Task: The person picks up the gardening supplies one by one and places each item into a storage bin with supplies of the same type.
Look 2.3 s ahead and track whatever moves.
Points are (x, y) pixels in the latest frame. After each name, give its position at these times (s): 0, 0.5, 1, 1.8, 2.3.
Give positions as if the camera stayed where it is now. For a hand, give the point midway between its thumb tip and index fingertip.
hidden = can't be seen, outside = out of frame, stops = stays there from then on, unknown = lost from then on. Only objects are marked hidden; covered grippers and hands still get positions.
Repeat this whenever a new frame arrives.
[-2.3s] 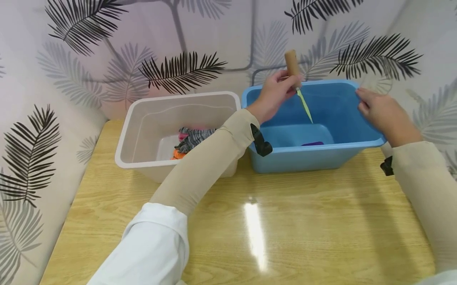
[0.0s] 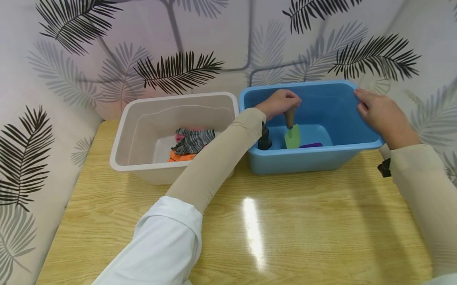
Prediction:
green trowel with wooden handle: (291, 130) (289, 130) (275, 139) stops
left hand: (296, 105) (295, 96) (295, 93) (300, 79) (260, 73)
right hand: (347, 100) (347, 100) (347, 99) (347, 99) (358, 93)

